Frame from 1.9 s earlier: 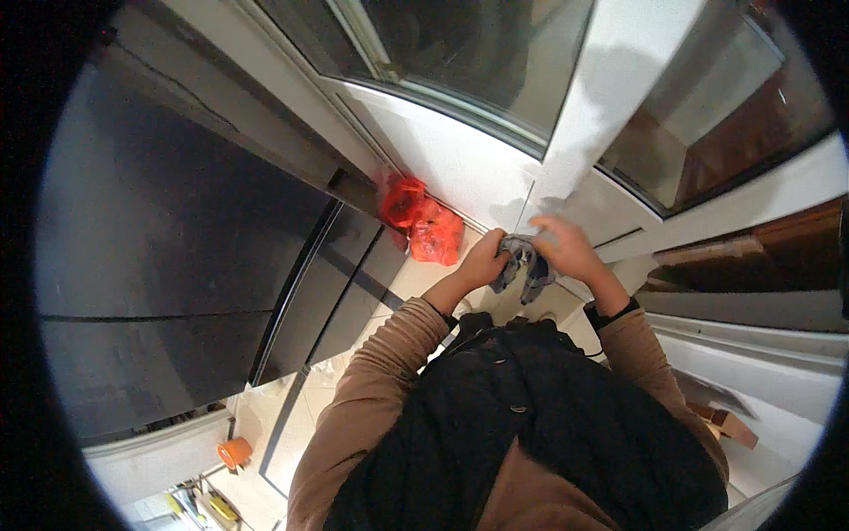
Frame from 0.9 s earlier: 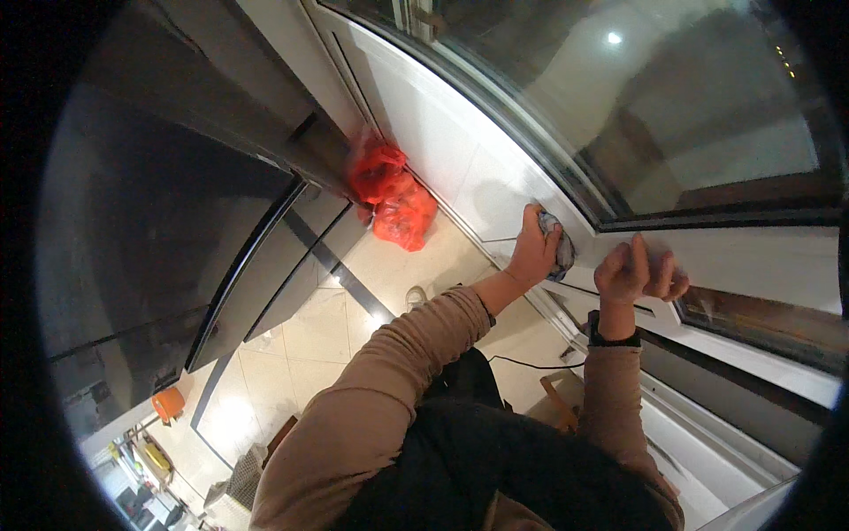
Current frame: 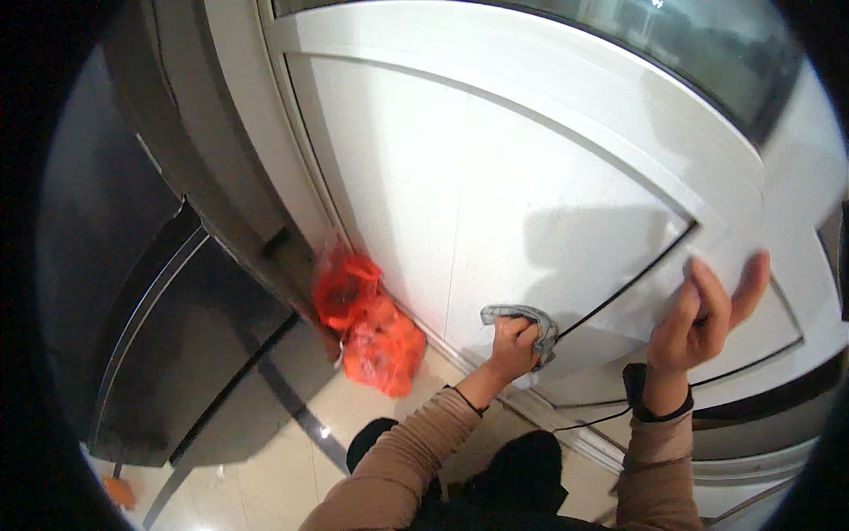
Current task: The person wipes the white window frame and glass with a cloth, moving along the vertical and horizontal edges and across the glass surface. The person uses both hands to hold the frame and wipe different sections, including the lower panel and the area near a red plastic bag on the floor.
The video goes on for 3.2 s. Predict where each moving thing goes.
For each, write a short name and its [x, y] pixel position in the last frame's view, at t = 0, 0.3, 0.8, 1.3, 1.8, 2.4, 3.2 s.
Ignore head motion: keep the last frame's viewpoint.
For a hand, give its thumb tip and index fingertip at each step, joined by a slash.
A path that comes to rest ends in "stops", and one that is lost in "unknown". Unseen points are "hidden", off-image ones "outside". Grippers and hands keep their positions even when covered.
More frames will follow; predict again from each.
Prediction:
blue and grey checked cloth: [533, 327] [499, 304] [529, 139] [482, 283] [456, 123] [437, 223] [405, 241]
left hand: [536, 337]/[539, 327] [500, 323]/[513, 298] [534, 144]/[525, 109] [500, 303]/[503, 299] [490, 158]/[477, 122] [470, 244]/[456, 221] [433, 243]/[401, 228]
right hand: [698, 287]/[694, 265] [683, 270]/[675, 257] [680, 268]/[673, 256] [686, 270]/[680, 257] [693, 274]/[688, 256] [702, 273]/[699, 252] [712, 270]/[714, 248]

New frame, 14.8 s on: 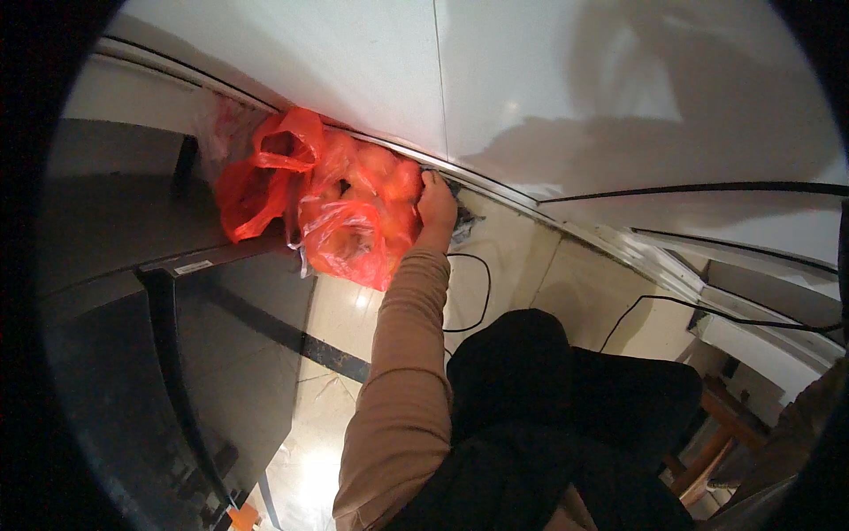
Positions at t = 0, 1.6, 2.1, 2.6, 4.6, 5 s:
blue and grey checked cloth: [460, 218] [465, 205] [570, 218] [393, 70] [627, 350] hidden
left hand: [443, 187]/[437, 176] [492, 221]/[490, 201] [555, 185]/[558, 175] [602, 85]/[541, 18] [679, 302]/[742, 233] unknown

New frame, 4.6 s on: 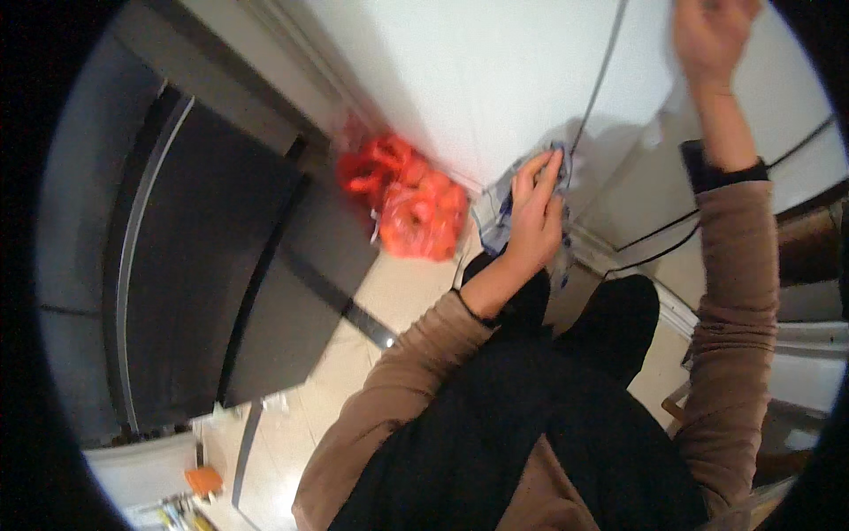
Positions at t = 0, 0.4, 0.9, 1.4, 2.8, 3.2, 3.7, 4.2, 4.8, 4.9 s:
blue and grey checked cloth: [520, 206] [616, 187] hidden [625, 128] [688, 82] hidden hidden [701, 29] outside outside
left hand: [549, 194]/[553, 149] [604, 136]/[589, 82] [576, 52]/outside [580, 63]/[557, 14] [587, 68]/[572, 25] stops

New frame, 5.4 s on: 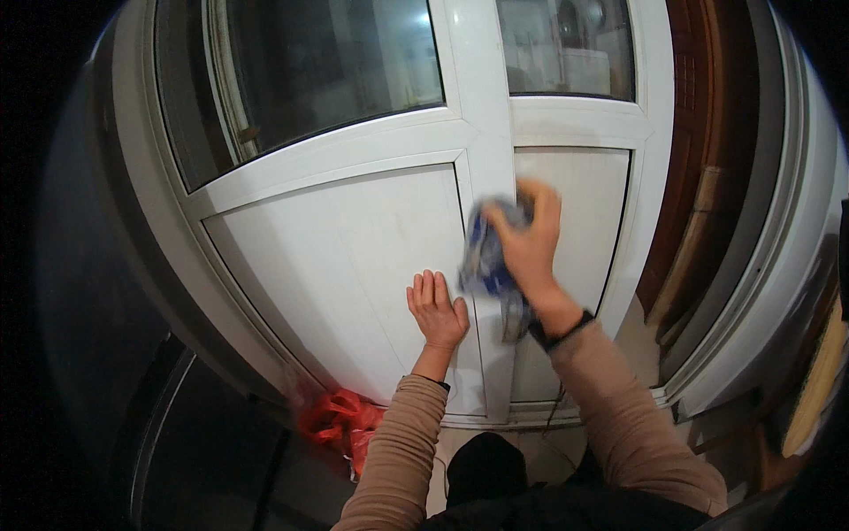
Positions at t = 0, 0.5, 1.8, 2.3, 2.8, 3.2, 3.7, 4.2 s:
blue and grey checked cloth: [491, 260] [493, 336] [494, 339] [492, 344] [487, 349] [481, 313] [508, 366] [498, 349]
left hand: [457, 296]/[437, 273] [454, 299]/[433, 276] [450, 301]/[428, 278] [454, 300]/[430, 277] [451, 300]/[429, 278] [449, 294]/[428, 277] [449, 301]/[426, 278] [445, 303]/[422, 282]
right hand: [485, 217]/[518, 191] [501, 302]/[518, 273] [486, 316]/[517, 282] [484, 326]/[518, 286] [478, 334]/[512, 292] [471, 298]/[511, 256] [507, 359]/[527, 328] [497, 337]/[514, 308]

